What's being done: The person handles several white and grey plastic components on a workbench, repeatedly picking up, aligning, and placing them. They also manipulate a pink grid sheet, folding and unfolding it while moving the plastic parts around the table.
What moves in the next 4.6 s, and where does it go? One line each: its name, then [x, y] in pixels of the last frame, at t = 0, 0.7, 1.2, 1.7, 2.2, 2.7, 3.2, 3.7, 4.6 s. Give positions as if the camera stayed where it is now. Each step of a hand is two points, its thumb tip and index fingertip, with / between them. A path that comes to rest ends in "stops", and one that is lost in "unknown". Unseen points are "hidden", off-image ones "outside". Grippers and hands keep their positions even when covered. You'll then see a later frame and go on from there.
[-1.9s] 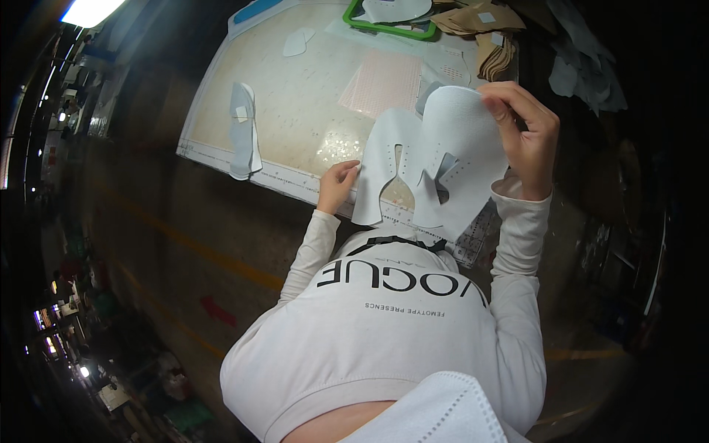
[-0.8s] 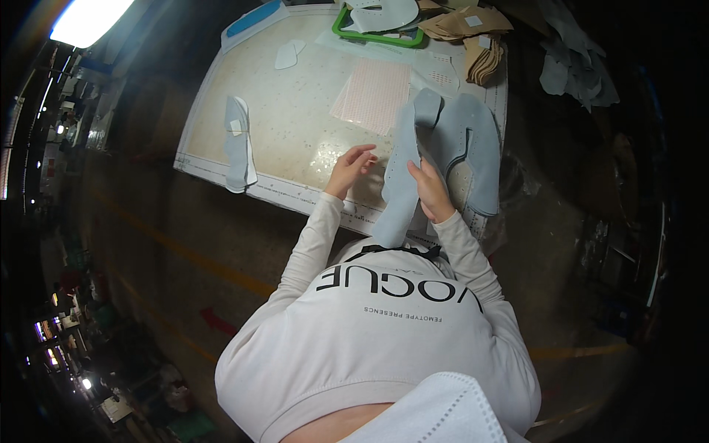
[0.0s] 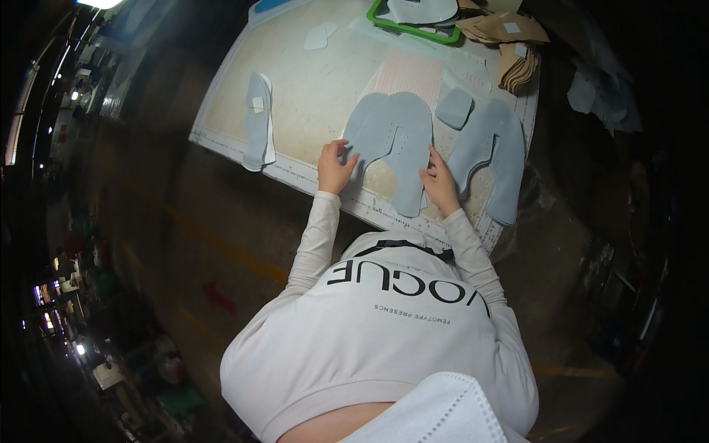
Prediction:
U-shaped grey and white shoe upper: [401, 124] [373, 92] [378, 122] [380, 122] [384, 122] [483, 92] [501, 130] stops
left hand: [356, 154]/[347, 145] [332, 134]/[333, 131] [339, 169]/[332, 159] [338, 168]/[331, 164] [357, 167]/[346, 153] [452, 161]/[459, 135] [454, 180]/[461, 164] [436, 180]/[443, 166] [338, 64]/[314, 50]
right hand: [419, 172]/[429, 147] [417, 136]/[412, 117] [416, 168]/[414, 152] [404, 164]/[410, 141] [406, 162]/[403, 138] [512, 148]/[515, 121] [513, 181]/[519, 161] [509, 181]/[516, 161] [444, 162]/[457, 140]

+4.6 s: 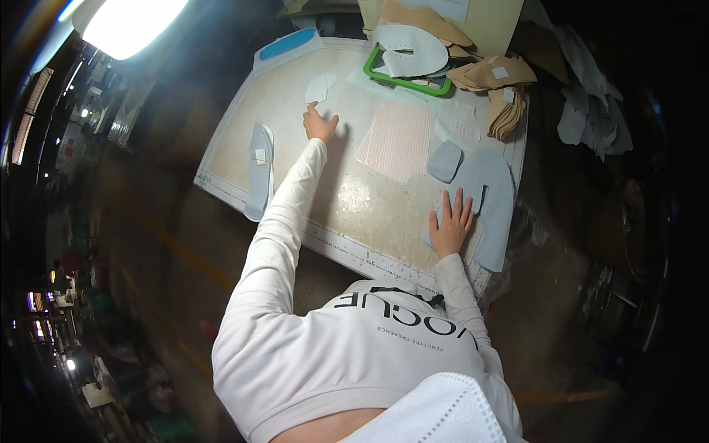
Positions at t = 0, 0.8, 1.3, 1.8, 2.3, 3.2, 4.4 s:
small grey and white tongue piece: [316, 90] [330, 109] [371, 217] [328, 195] [343, 194] [388, 210] hidden
small grey and white tongue piece: [329, 81] [341, 106] [386, 211] [377, 219] [373, 224] [392, 208] [443, 158]
left hand: [337, 118]/[314, 103] [333, 123]/[331, 109] [374, 239]/[374, 218] [327, 203]/[326, 191] [340, 196]/[339, 184] [382, 200]/[388, 196] [378, 154]/[357, 140]
right hand: [434, 214]/[447, 192] [434, 219]/[446, 195] [387, 241]/[382, 214] [382, 239]/[375, 223] [382, 231]/[378, 213] [398, 213]/[404, 192] [455, 161]/[460, 149]

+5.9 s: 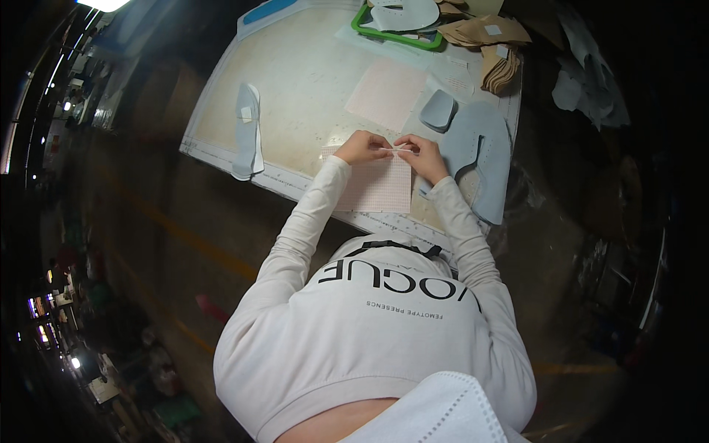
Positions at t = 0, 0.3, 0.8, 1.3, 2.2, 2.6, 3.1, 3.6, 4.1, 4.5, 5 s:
pink grid sheet: [385, 94] [385, 94] [385, 94] [386, 92] [369, 185] [379, 186] [384, 184] [388, 187] [403, 186] stops
left hand: [387, 155]/[388, 150] [393, 153]/[393, 151] [392, 141]/[395, 128] [366, 100]/[349, 91] [349, 164]/[355, 153] [401, 163]/[404, 156] [405, 157]/[408, 152] [410, 149]/[414, 140] [449, 123]/[436, 100] [437, 117]/[429, 104] [439, 116]/[430, 102]
right hand: [401, 153]/[399, 143] [401, 153]/[402, 148] [411, 142]/[413, 140] [435, 158]/[437, 157] [405, 160]/[405, 140] [413, 161]/[415, 141] [413, 162]/[414, 140] [440, 131]/[443, 122] [445, 103]/[447, 103] [453, 94]/[455, 95] [461, 98]/[461, 89]

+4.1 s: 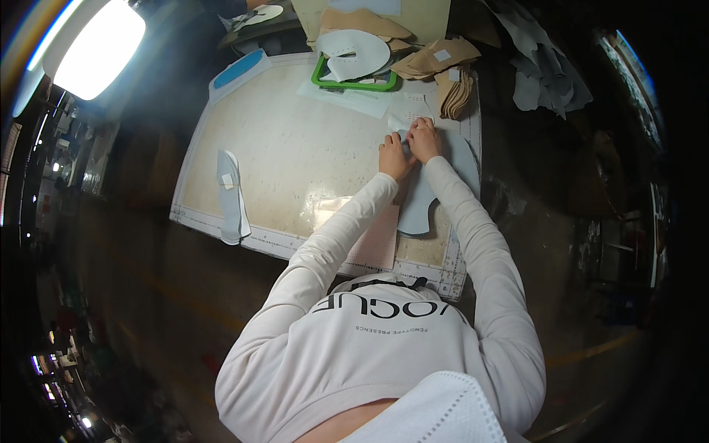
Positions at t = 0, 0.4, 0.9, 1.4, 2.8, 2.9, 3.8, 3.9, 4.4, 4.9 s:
pink grid sheet: [372, 235] [372, 235] [372, 235] [372, 235] [372, 235] [372, 235] [342, 237] [322, 225] [330, 150] [358, 136]
left hand: [416, 158]/[400, 139] [404, 155]/[394, 144] [405, 154]/[394, 142] [431, 159]/[425, 139] [357, 166]/[348, 144] [345, 187]/[334, 163] [304, 225]/[299, 219] [283, 212]/[282, 211] [298, 177]/[306, 178] [339, 161]/[336, 156]
right hand: [409, 139]/[411, 139] [416, 129]/[418, 130] [423, 131]/[422, 122] [453, 143]/[449, 120] [479, 153]/[485, 139] [454, 166]/[456, 154] [417, 196]/[413, 190] stops

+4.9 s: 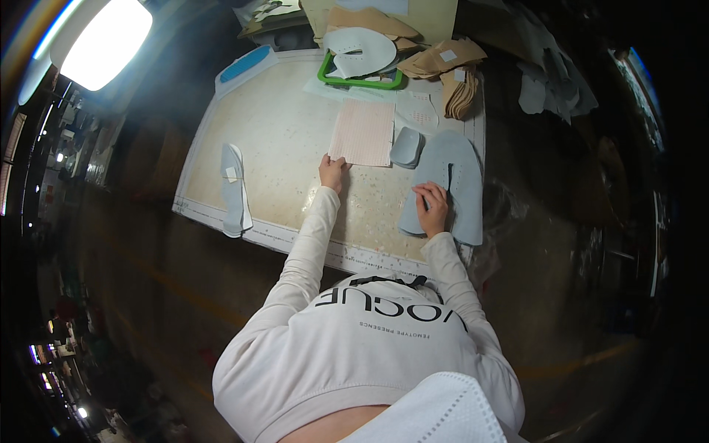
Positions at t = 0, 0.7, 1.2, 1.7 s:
left hand: [343, 158]/[340, 152] [345, 174]/[327, 155] [346, 188]/[333, 173] [350, 155]/[335, 146]

